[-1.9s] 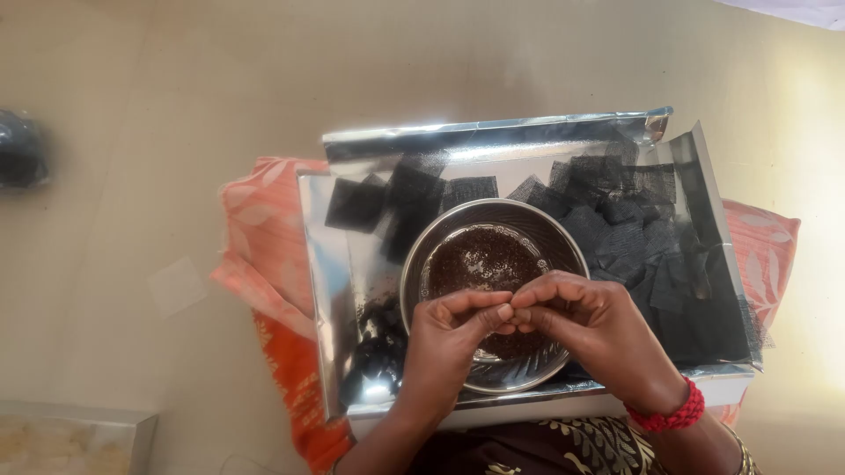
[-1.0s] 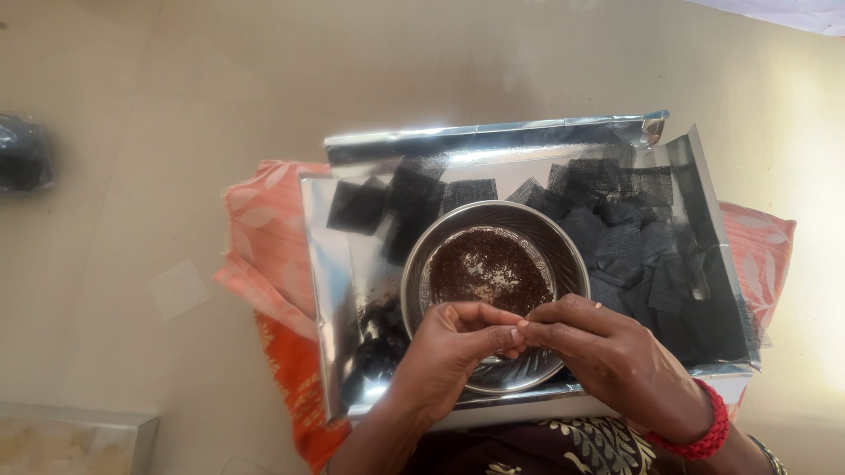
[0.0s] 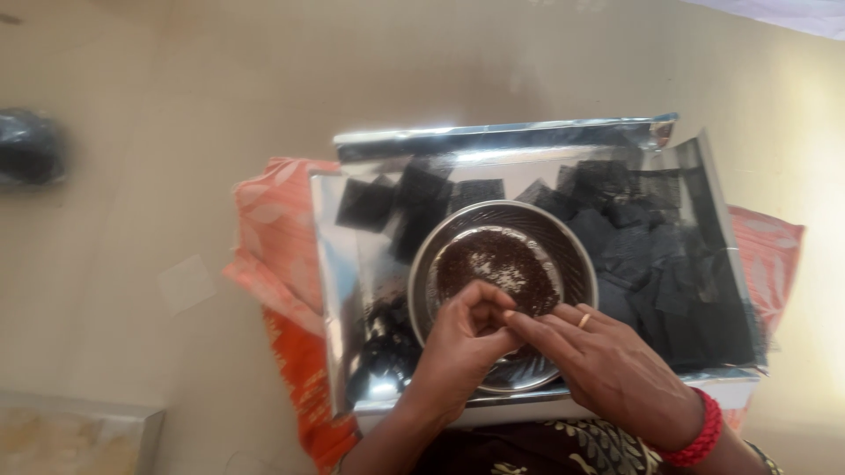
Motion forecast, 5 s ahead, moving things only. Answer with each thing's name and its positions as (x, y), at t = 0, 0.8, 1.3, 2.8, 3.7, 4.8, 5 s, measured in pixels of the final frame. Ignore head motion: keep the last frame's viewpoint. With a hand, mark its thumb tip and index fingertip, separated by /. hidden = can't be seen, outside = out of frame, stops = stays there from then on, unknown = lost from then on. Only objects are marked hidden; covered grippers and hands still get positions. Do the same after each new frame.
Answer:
small black mesh bundle: (508, 325) (503, 322) (551, 335) hidden hidden hidden hidden
black mesh fabric square: hidden hidden hidden (641, 252) (646, 292) (531, 287) (517, 297)
left hand: (526, 327)/(513, 309) (523, 325)/(509, 313) (545, 349)/(538, 338) (491, 310)/(489, 308) (643, 284)/(626, 287) (520, 285)/(520, 285) (506, 291)/(508, 284)
right hand: (557, 355)/(507, 306) (564, 355)/(512, 300) (568, 329)/(548, 293) (658, 264)/(667, 250) (671, 284)/(682, 267) (684, 250)/(693, 224) (580, 359)/(555, 327)

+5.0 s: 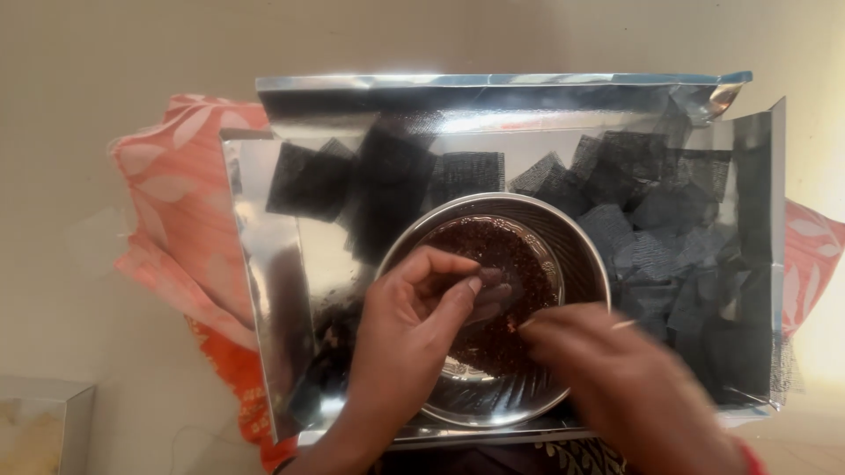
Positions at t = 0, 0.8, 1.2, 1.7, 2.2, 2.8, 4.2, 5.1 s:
black mesh fabric square: (487, 293) (485, 316) (501, 327) (501, 331) (495, 325) (500, 315) (515, 328) (521, 333)
left hand: (474, 285)/(479, 275) (471, 295)/(491, 288) (493, 311)/(516, 304) (490, 313)/(516, 308) (476, 304)/(500, 294) (487, 317)/(497, 290) (496, 322)/(503, 299) (507, 332)/(510, 320)
right hand: (555, 366)/(531, 327) (548, 359)/(527, 342) (545, 329)/(530, 310) (541, 329)/(530, 308) (536, 371)/(524, 316) (535, 334)/(525, 308) (535, 324)/(526, 303) (533, 334)/(519, 322)

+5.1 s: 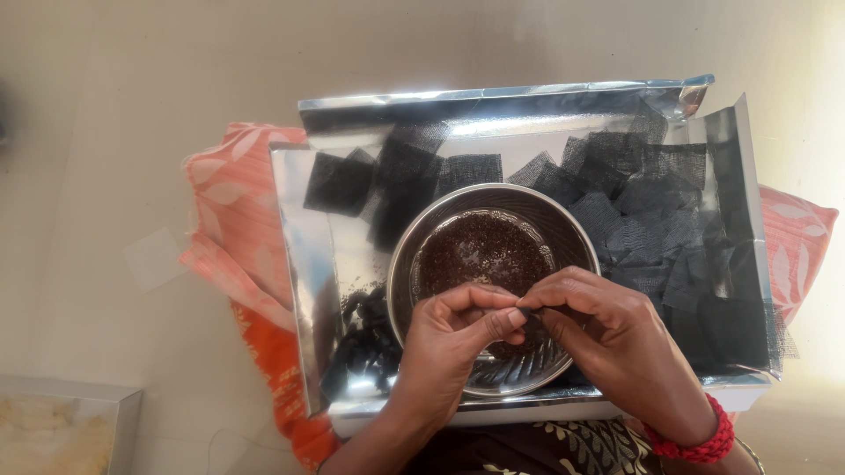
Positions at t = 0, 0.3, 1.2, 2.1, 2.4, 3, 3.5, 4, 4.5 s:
black mesh fabric square: (529, 318) (530, 316) (534, 304) (540, 314) (539, 307) (550, 321) (537, 314) (546, 317) (529, 324)
left hand: (516, 317)/(519, 308) (517, 312)/(518, 308) (532, 326)/(533, 304) (531, 324)/(540, 312) (542, 333)/(539, 314) (541, 336)/(547, 323) (522, 323)/(525, 313) (537, 334)/(543, 323) (519, 325)/(525, 325)
right hand: (540, 319)/(527, 309) (543, 320)/(530, 300) (552, 308)/(538, 300) (553, 321)/(549, 313) (551, 308)/(542, 313) (560, 320)/(556, 307) (557, 318)/(541, 264) (553, 326)/(540, 300) (550, 343)/(525, 278)

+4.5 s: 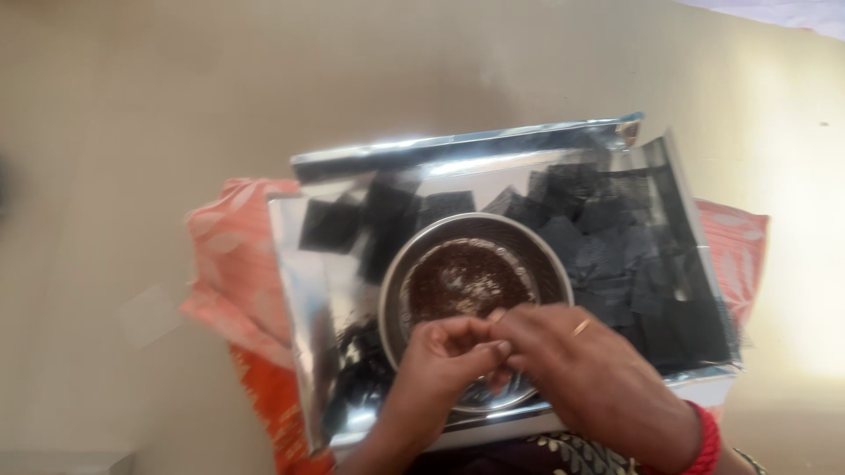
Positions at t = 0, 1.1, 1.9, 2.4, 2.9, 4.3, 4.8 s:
black mesh fabric square: (508, 348) (379, 302) hidden hidden hidden hidden hidden
left hand: (499, 350)/(506, 350) (378, 314)/(372, 305) (468, 326)/(475, 311) (513, 346)/(519, 332) (528, 364)/(530, 343) unknown
right hand: (530, 364)/(499, 304) (588, 302)/(589, 269) (637, 275)/(632, 260) (573, 311)/(576, 294) (557, 326)/(561, 299) (569, 292)/(571, 271) (549, 316)/(555, 261)

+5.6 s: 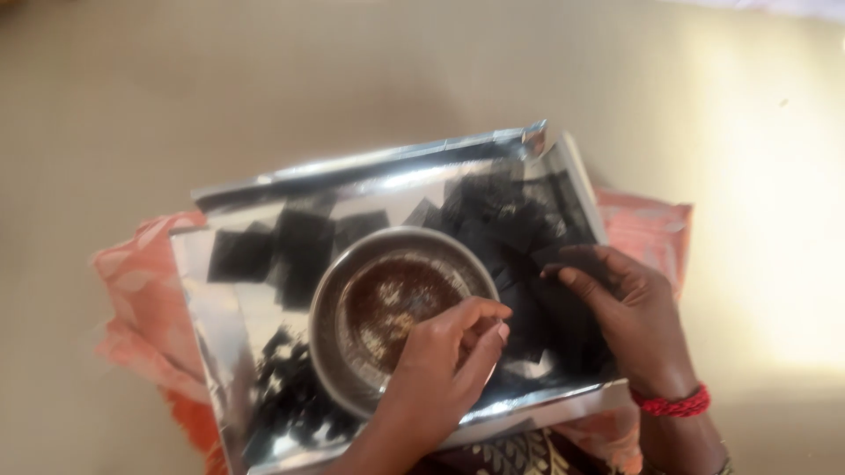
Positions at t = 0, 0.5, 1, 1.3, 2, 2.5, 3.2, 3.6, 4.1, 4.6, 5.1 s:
black mesh fabric square: (565, 267) (563, 241) (569, 261) (558, 254) (542, 300) (549, 302) (531, 286) (514, 297) (436, 306) (440, 315) (456, 322)
black mesh fabric square: (574, 263) (573, 230) (582, 233) (581, 242) (577, 223) (583, 222) hidden hidden hidden hidden hidden
left hand: (506, 333)/(508, 321) (535, 310)/(529, 285) (556, 299)/(543, 268) (582, 288)/(559, 271) (547, 279)/(554, 287) (540, 284)/(551, 286) (515, 273)/(529, 266) (506, 300)/(514, 293) (431, 299)/(443, 285) (423, 304)/(441, 295) (436, 319)/(449, 300)
right hand: (566, 275)/(554, 259) (586, 251)/(564, 231) (581, 241)/(570, 227) (567, 252)/(565, 244) (587, 227)/(576, 205) (575, 237)/(589, 204) (543, 296)/(544, 278) (529, 307)/(532, 303) (499, 321)/(491, 304) (479, 384)/(460, 378) (484, 367)/(471, 360)

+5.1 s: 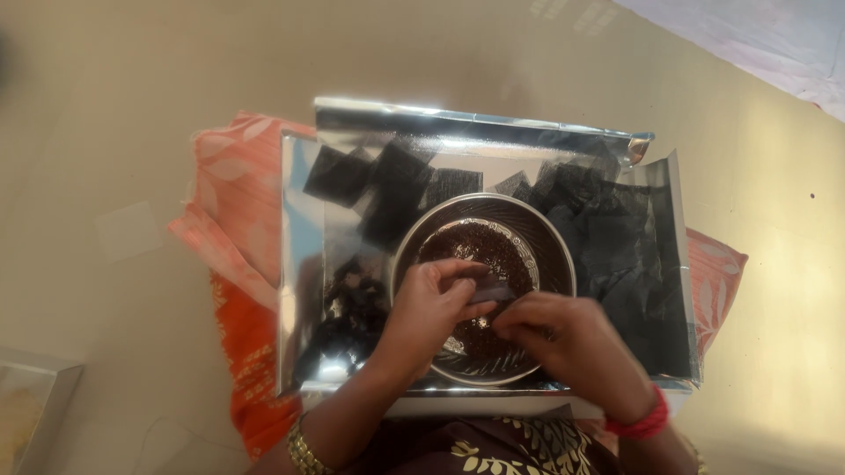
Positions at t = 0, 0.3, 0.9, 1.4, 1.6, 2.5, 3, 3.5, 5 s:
black mesh fabric square: (490, 289) (497, 298) (499, 294) (494, 292) (491, 294) (495, 295) (493, 291) (502, 287) (513, 308)
left hand: (474, 280)/(486, 268) (484, 291)/(501, 283) (486, 289)/(503, 281) (478, 283)/(495, 276) (480, 283)/(498, 276) (486, 285)/(502, 284) (481, 284)/(496, 278) (494, 296)/(497, 283) (500, 304)/(505, 298)
right hand: (512, 335)/(500, 325) (521, 298)/(510, 288) (526, 294)/(514, 277) (538, 305)/(519, 283) (523, 311)/(501, 283) (513, 310)/(505, 292) (518, 304)/(509, 286) (511, 309)/(508, 292) (520, 306)/(507, 298)

